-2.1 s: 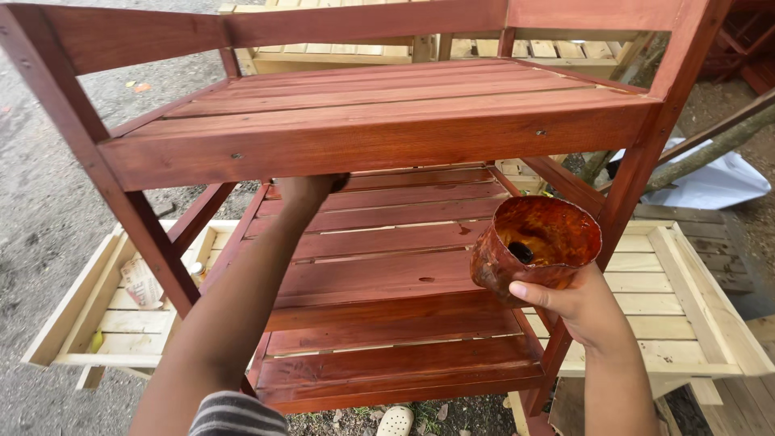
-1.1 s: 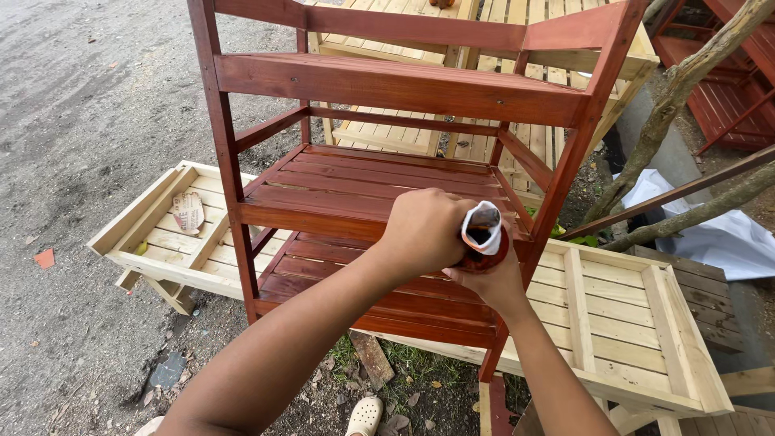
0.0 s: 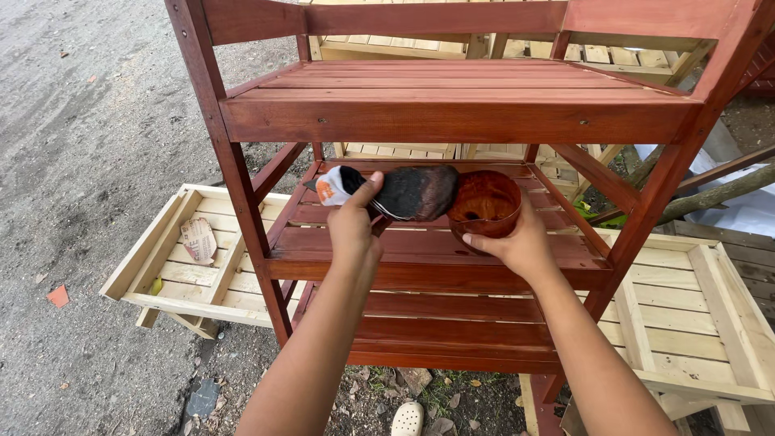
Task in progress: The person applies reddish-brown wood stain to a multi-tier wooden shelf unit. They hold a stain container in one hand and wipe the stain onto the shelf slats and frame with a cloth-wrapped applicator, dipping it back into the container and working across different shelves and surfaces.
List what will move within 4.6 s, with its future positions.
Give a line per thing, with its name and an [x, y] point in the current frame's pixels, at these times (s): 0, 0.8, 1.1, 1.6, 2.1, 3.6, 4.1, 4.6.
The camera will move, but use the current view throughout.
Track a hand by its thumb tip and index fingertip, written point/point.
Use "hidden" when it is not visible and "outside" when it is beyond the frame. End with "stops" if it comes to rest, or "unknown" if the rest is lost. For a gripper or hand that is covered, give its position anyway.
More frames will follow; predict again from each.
cut plastic bottle stain cup: [484, 208] [506, 207] [522, 208] [543, 209] [527, 205] [525, 195] [530, 182] [519, 169]
cloth-wrapped stain applicator: [387, 191] [346, 185] [361, 182] [459, 183] hidden [467, 150] [343, 152] [345, 134]
left hand: [376, 178]/[365, 182] [329, 151]/[323, 156] [357, 164]/[358, 160] [453, 156]/[446, 156] [354, 150]/[352, 143] [474, 144]/[466, 133] [341, 135]/[343, 124] [337, 140]/[338, 136]
right hand: [467, 238]/[496, 188] [487, 230]/[507, 191] [502, 230]/[527, 190] [521, 227]/[554, 192] [507, 226]/[539, 186] [508, 218]/[537, 171] [505, 215]/[527, 166] [491, 212]/[513, 153]

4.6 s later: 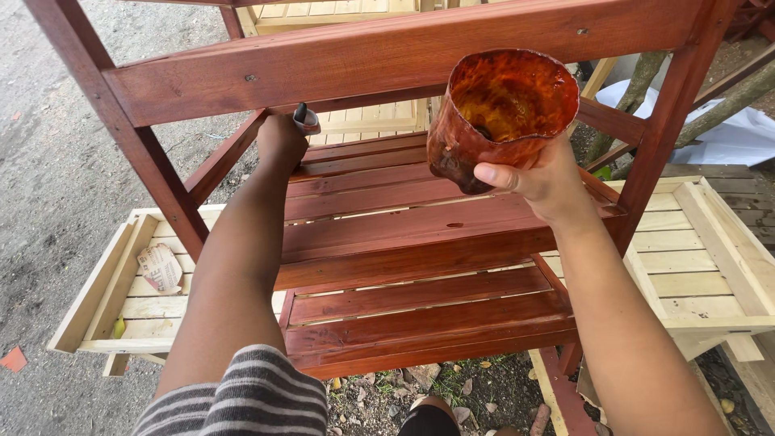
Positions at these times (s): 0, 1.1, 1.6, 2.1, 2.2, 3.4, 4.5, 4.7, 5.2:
cut plastic bottle stain cup: [504, 119] [509, 210] [469, 315] [475, 301] [475, 301] [485, 311] [575, 289] [568, 290] [568, 293]
cloth-wrapped stain applicator: [304, 125] [303, 144] [279, 139] [278, 142] [279, 144] [306, 142] [381, 155] [392, 152] [472, 148]
left hand: [296, 133]/[296, 129] [295, 154]/[296, 148] [277, 148]/[278, 142] [276, 153]/[276, 144] [274, 152]/[276, 145] [300, 152]/[298, 146] [381, 137]/[375, 129] [393, 139]/[389, 121] [470, 134]/[468, 110]
right hand: [480, 173]/[493, 103] [479, 255]/[502, 201] [459, 356]/[470, 278] [470, 342]/[467, 269] [470, 343]/[467, 273] [480, 355]/[488, 274] [559, 329]/[564, 269] [555, 330]/[561, 269] [550, 331]/[564, 273]

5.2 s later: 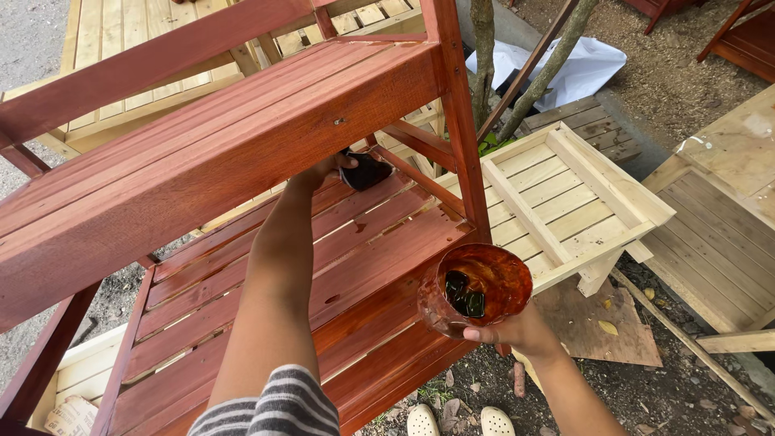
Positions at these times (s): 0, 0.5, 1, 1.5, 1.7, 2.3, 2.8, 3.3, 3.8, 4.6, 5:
cut plastic bottle stain cup: [476, 289] [491, 274] [490, 262] [492, 259] [490, 262] [479, 279] [473, 288] [473, 290] [461, 301] stops
cloth-wrapped stain applicator: [360, 170] [271, 213] [192, 252] [160, 271] [182, 258] [373, 156] [343, 165] [363, 172] [364, 168] [353, 164] [348, 161]
left hand: [352, 159]/[342, 136] [250, 176]/[232, 156] [188, 209]/[168, 193] [176, 219]/[158, 207] [193, 211]/[175, 199] [382, 136]/[372, 115] [331, 139]/[318, 130] [356, 132]/[340, 128] [350, 129]/[339, 133] [350, 104]/[339, 103] [349, 116]/[338, 113]
right hand: [470, 335]/[470, 268] [483, 315]/[482, 260] [486, 302]/[481, 248] [487, 298]/[482, 247] [486, 302]/[481, 248] [475, 324]/[473, 263] [469, 336]/[468, 269] [469, 336]/[466, 272] [461, 345]/[459, 270] stops

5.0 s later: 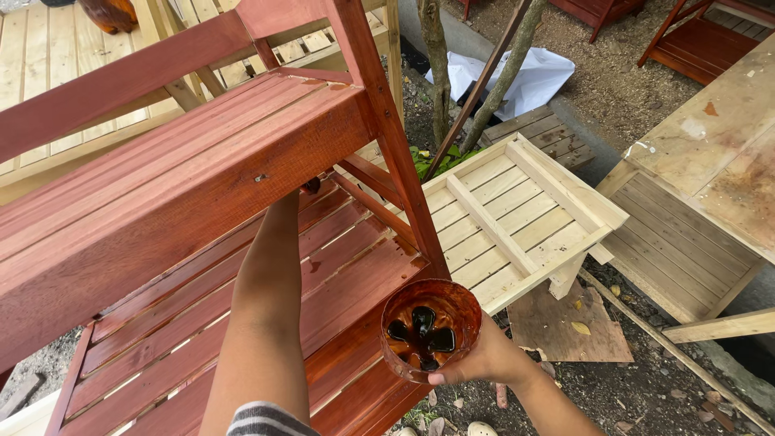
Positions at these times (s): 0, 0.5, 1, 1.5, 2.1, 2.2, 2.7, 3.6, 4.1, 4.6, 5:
cut plastic bottle stain cup: [430, 328] [426, 338] [430, 326] [429, 324] [423, 335] [425, 335] [429, 337] [426, 314] [424, 311] [434, 313] [437, 307]
cloth-wrapped stain applicator: [310, 185] [322, 182] [346, 184] [329, 185] [322, 180] [322, 180] [333, 187] [362, 203] [292, 197] [301, 205] [193, 276]
left hand: [307, 139]/[296, 137] [319, 136]/[308, 132] [338, 154]/[329, 147] [325, 160]/[313, 159] [326, 143]/[314, 138] [325, 142]/[313, 136] [315, 149]/[302, 143] [374, 216]/[362, 200] [278, 172]/[269, 173] [276, 179]/[271, 185] [163, 259]/[152, 264]
right hand: [435, 381]/[427, 299] [433, 389]/[423, 311] [431, 375]/[430, 294] [431, 373]/[425, 293] [429, 384]/[424, 302] [429, 385]/[425, 301] [436, 386]/[432, 305] [427, 362]/[418, 286] [427, 358]/[415, 281] [435, 360]/[427, 283] [436, 351]/[428, 284]

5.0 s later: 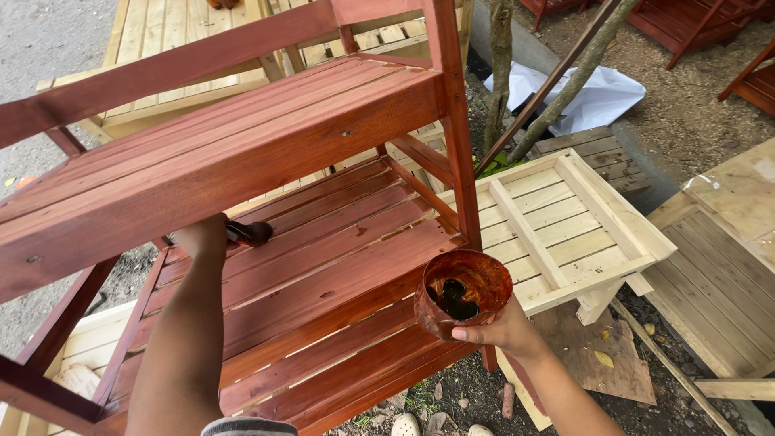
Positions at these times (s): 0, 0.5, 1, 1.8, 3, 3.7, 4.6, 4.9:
cut plastic bottle stain cup: [463, 294] [409, 353] [380, 355] [379, 344] [418, 328] [429, 306] [432, 306] [425, 306]
cloth-wrapped stain applicator: [245, 231] [168, 241] [181, 232] [251, 305] [400, 317] [267, 242] [232, 211] [337, 194]
left hand: [223, 212]/[213, 215] [165, 235]/[149, 232] [179, 224]/[179, 214] [246, 296]/[235, 292] [414, 335]/[402, 319] [252, 243]/[260, 238] [234, 222]/[231, 222] [324, 217]/[321, 210]
right hand: [456, 333]/[458, 273] [415, 397]/[401, 317] [387, 403]/[370, 320] [392, 390]/[370, 316] [418, 374]/[403, 292] [428, 348]/[422, 292] [432, 347]/[424, 292] [425, 347]/[417, 296]

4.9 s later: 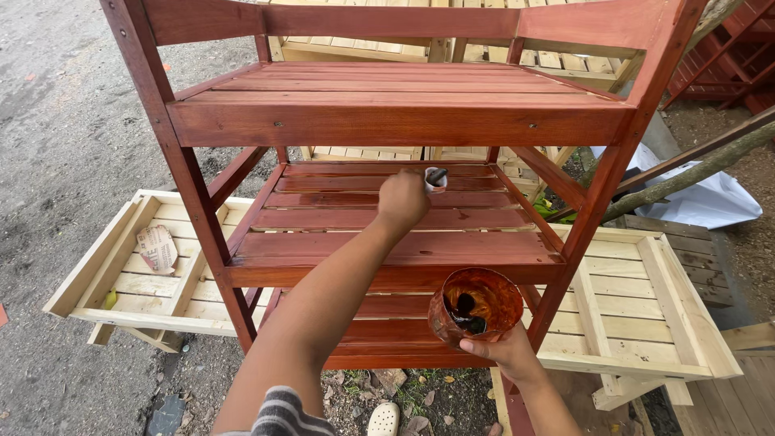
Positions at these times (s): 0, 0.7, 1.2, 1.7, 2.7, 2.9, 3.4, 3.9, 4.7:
cut plastic bottle stain cup: [476, 309] [470, 299] [481, 299] [480, 304] [523, 304] [519, 305] [523, 308] [539, 296] [522, 291]
cloth-wrapped stain applicator: [432, 180] [316, 173] [379, 171] [393, 167] [388, 186] [447, 188] [484, 190] [348, 186] [277, 182]
left hand: [412, 195]/[411, 189] [307, 181]/[309, 176] [363, 183]/[363, 180] [385, 178]/[382, 177] [384, 178]/[384, 169] [446, 180]/[438, 173] [489, 186]/[490, 166] [353, 181]/[352, 152] [279, 187]/[285, 160]
right hand: [464, 343]/[470, 298] [458, 331]/[463, 285] [468, 330]/[474, 289] [466, 337]/[475, 294] [510, 337]/[519, 291] [509, 339]/[516, 291] [507, 339]/[520, 296] [522, 326]/[538, 283] [505, 319]/[522, 277]

